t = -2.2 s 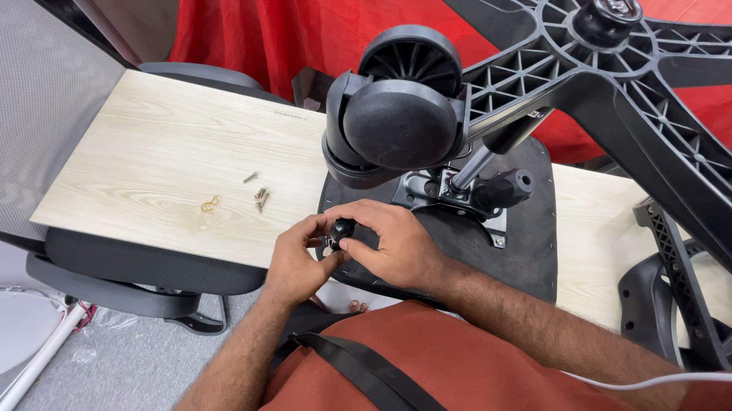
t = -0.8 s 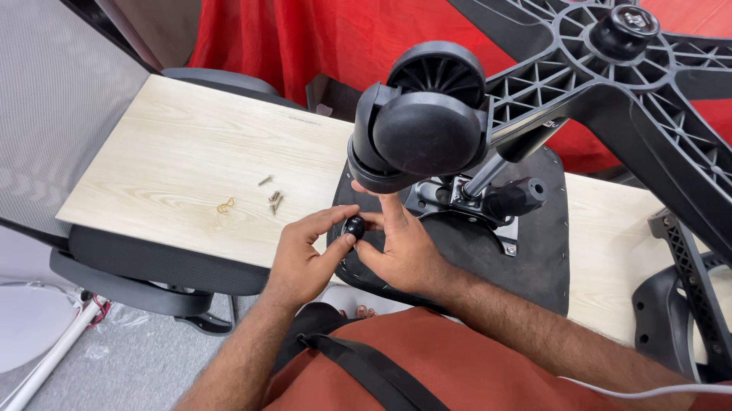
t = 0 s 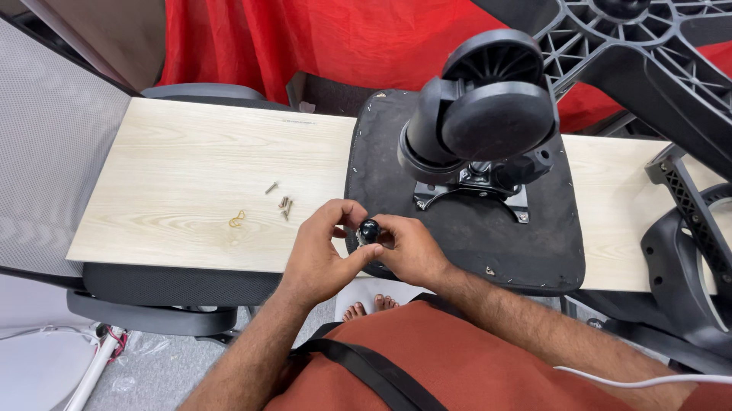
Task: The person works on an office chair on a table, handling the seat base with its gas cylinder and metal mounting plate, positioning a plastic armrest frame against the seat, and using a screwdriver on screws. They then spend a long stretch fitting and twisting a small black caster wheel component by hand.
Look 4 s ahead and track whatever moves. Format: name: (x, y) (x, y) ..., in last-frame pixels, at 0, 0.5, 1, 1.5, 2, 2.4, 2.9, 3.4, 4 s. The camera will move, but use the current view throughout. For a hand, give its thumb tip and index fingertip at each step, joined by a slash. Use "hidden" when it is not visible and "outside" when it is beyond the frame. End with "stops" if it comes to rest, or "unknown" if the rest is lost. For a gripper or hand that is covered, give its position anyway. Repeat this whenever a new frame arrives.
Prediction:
black-handled screwdriver: (368, 231) (363, 222) (362, 226) (364, 218) (365, 223) (371, 216) (370, 224) (371, 219) (370, 225)
left hand: (377, 247)/(363, 218) (366, 240)/(375, 208) (382, 243)/(358, 222) (372, 231)/(380, 203) (388, 240)/(371, 210) (375, 234)/(383, 194) (381, 238)/(376, 213) (375, 236)/(379, 191) (381, 242)/(370, 217)
right hand: (366, 244)/(363, 236) (358, 241)/(356, 231) (362, 243)/(364, 233) (363, 234)/(360, 230) (362, 240)/(368, 234) (366, 236)/(363, 229) (360, 238)/(362, 218) (363, 236)/(361, 215) (363, 245)/(364, 222)

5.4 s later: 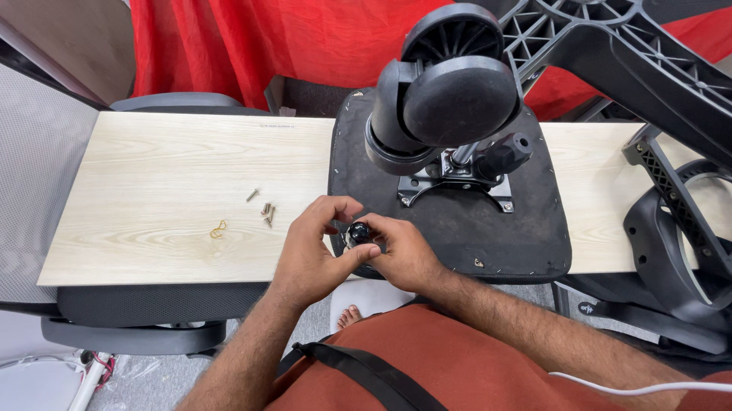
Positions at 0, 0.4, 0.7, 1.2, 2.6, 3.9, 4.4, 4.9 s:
left hand: (376, 250)/(360, 213) (361, 244)/(371, 213) (368, 245)/(365, 221) (374, 250)/(358, 220) (365, 249)/(375, 212) (361, 240)/(369, 216) (374, 245)/(359, 215) (362, 240)/(372, 210)

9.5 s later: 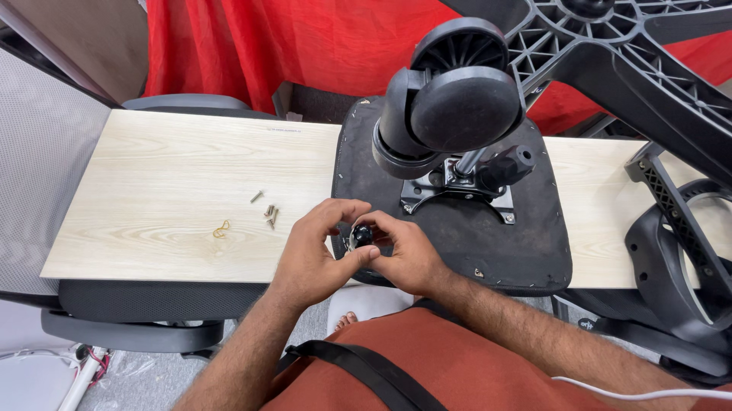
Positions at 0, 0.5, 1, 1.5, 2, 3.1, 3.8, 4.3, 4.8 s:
left hand: (372, 251)/(367, 214) (363, 243)/(370, 219) (378, 250)/(368, 225) (367, 246)/(372, 219) (377, 250)/(362, 229) (379, 251)/(368, 227) (366, 234)/(368, 210) (374, 242)/(366, 202) (366, 242)/(370, 215)
right hand: (358, 254)/(355, 229) (357, 255)/(355, 229) (360, 252)/(359, 236) (358, 251)/(353, 236) (358, 252)/(356, 234) (362, 253)/(359, 236) (354, 251)/(356, 232) (358, 248)/(358, 245) (355, 253)/(357, 237)

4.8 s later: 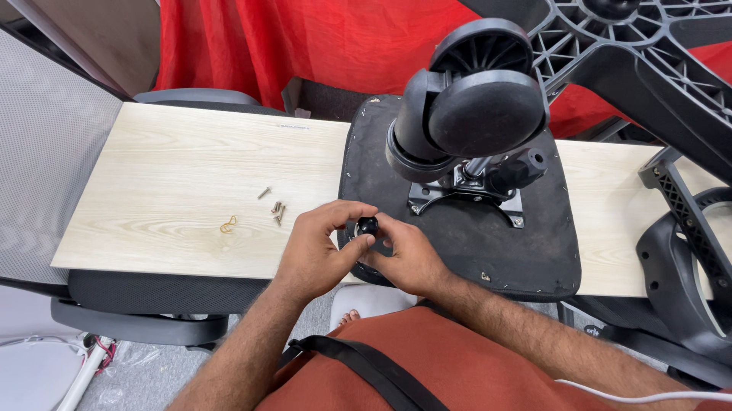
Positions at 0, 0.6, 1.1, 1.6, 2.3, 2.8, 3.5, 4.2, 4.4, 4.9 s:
left hand: (370, 240)/(375, 213) (380, 246)/(377, 220) (381, 247)/(367, 208) (376, 242)/(375, 217) (375, 239)/(382, 203) (379, 242)/(367, 224) (377, 244)/(376, 208) (381, 247)/(365, 228) (382, 249)/(366, 215) (370, 242)/(377, 216)

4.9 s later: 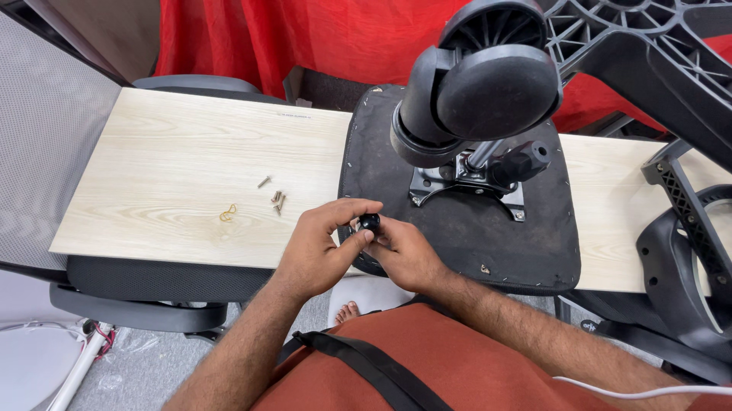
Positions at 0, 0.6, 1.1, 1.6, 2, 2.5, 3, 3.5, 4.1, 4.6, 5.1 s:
black-handled screwdriver: (369, 223) (372, 228) (373, 226) (369, 228) (367, 222) (369, 220) (370, 219) (378, 210) (376, 219) stops
left hand: (372, 234)/(380, 208) (382, 244)/(373, 217) (378, 243)/(380, 212) (382, 245)/(370, 219) (376, 240)/(372, 195) (374, 233)/(374, 208) (385, 237)/(367, 216) (378, 225)/(383, 194) (378, 231)/(374, 212) (377, 237)/(380, 194) (384, 237)/(379, 212)
right hand: (362, 241)/(361, 238) (359, 241)/(360, 229) (360, 242)/(362, 233) (362, 244)/(367, 224) (364, 237)/(363, 232) (358, 245)/(364, 227) (360, 243)/(365, 233) (367, 235)/(363, 225) stops

